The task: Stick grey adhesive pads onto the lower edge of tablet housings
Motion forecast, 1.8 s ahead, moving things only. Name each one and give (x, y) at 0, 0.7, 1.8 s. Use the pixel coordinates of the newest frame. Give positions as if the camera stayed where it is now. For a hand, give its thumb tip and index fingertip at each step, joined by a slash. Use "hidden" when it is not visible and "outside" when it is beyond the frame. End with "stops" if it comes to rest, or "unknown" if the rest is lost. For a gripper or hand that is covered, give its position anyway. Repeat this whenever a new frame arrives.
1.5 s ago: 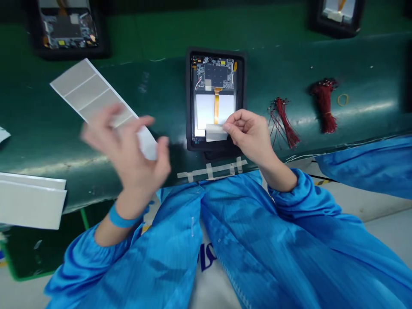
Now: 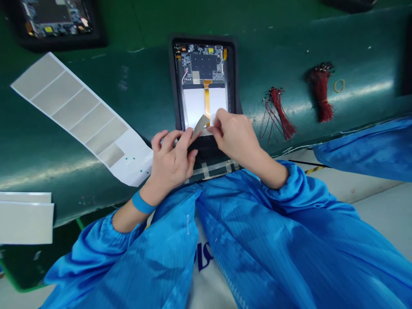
grey adhesive pad: (200, 127) (177, 100) (222, 121)
left hand: (193, 153)/(194, 129) (208, 146)/(193, 109) (209, 146)/(216, 122)
right hand: (215, 129)/(217, 130) (258, 101)/(255, 106) (222, 132)/(218, 138)

